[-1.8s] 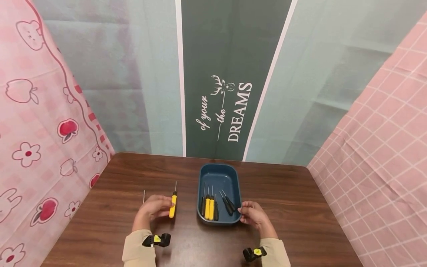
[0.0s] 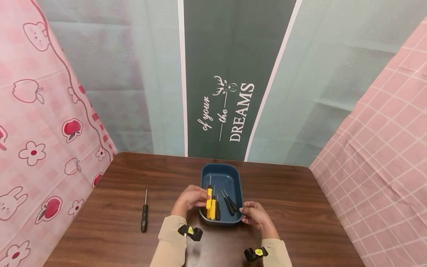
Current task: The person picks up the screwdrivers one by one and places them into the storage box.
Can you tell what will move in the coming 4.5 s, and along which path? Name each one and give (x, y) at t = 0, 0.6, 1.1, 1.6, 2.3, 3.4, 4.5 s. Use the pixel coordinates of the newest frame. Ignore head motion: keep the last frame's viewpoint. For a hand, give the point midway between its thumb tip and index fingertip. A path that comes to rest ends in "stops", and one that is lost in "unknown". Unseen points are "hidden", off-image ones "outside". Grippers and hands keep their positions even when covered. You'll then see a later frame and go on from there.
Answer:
yellow-handled screwdriver: (209, 194) (216, 193) (220, 195) (222, 198) (224, 204) stops
left hand: (213, 197) (220, 197) (224, 200) (222, 198) (223, 202) (229, 199) (215, 198)

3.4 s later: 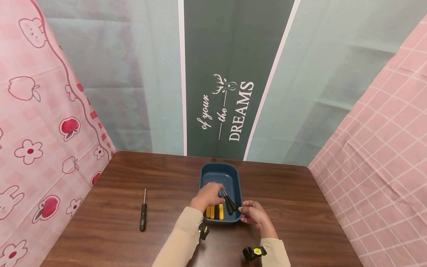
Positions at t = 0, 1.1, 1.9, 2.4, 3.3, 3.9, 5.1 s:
left hand: (228, 198) (214, 197) (199, 197) (186, 198) (164, 203) (150, 205) (145, 218)

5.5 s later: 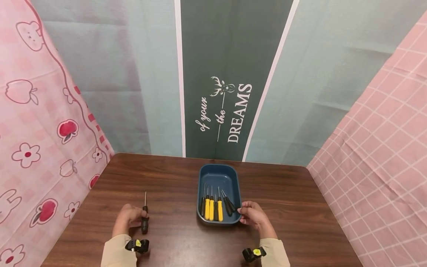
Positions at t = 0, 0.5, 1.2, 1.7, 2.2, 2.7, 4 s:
large black-handled screwdriver: (145, 212) (151, 212) (166, 209) (176, 205) (183, 199) (189, 197) (212, 197)
left hand: (146, 220) (151, 218) (166, 214) (176, 210) (185, 204) (191, 199) (217, 199)

